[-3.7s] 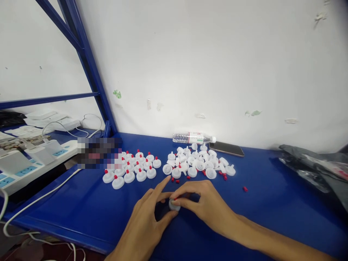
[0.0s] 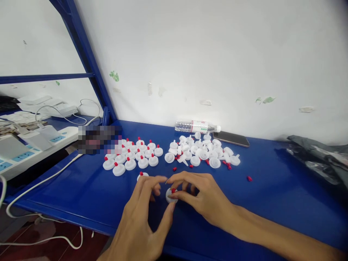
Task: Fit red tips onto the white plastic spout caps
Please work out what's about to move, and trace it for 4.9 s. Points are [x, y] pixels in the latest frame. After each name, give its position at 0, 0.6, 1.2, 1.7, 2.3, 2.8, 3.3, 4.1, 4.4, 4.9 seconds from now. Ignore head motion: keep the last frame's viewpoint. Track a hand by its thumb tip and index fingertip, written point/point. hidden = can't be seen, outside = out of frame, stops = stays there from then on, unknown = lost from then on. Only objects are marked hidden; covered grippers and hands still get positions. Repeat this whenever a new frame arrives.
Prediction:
white plastic spout cap: [171, 196] [160, 172] stops
white plastic spout cap: [195, 161] [192, 161] [189, 161] [190, 159] [171, 199] [173, 196] [174, 198] [167, 182] [158, 180] [158, 180]
white plastic spout cap: hidden hidden hidden hidden hidden [202, 160] [202, 160] [202, 160] [201, 159] [175, 201]
small red tip: [173, 191] [156, 168] stops
small red tip: [191, 166] [191, 166] [191, 166] [191, 166] [191, 166] [183, 181] [174, 197] [167, 176] [158, 174] [158, 174]
left hand: [166, 200]/[167, 183] [164, 195]/[168, 185] [165, 199]/[175, 192] [166, 200]/[176, 193] [177, 205]/[175, 190] [172, 202]/[177, 186] [172, 202]/[172, 172] [175, 211]/[181, 193] [168, 204]/[175, 190] [179, 206]/[179, 189]
right hand: [170, 195]/[164, 185] [189, 164]/[183, 160] [190, 166]/[187, 162] [201, 159]/[188, 161] [185, 181]/[177, 172] [187, 176]/[185, 180] [173, 199]/[169, 199] [195, 154]/[193, 154] [204, 158]/[204, 160] [192, 167]/[192, 171]

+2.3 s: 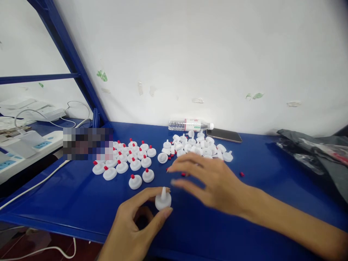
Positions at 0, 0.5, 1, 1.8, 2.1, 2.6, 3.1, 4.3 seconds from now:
white plastic spout cap: [163, 201] [165, 198] [165, 200] [159, 184] [150, 182] stops
white plastic spout cap: hidden [194, 160] [194, 160] [194, 160] [194, 158] [167, 203] [169, 197] [164, 203]
small red tip: [183, 174] [174, 186] [164, 199] [159, 178] [149, 176] stops
left hand: [169, 207]/[168, 191] [165, 204]/[170, 187] [164, 204]/[163, 173] [168, 213]/[174, 194] [160, 207]/[167, 191] [171, 207]/[171, 190] [167, 204]/[168, 180] [165, 205]/[160, 170]
right hand: [175, 182]/[168, 173] [180, 176]/[178, 180] [164, 201]/[160, 202] [187, 153]/[185, 154] [197, 157]/[197, 159] [184, 167]/[184, 171] [192, 168]/[188, 171] [170, 199]/[160, 209]

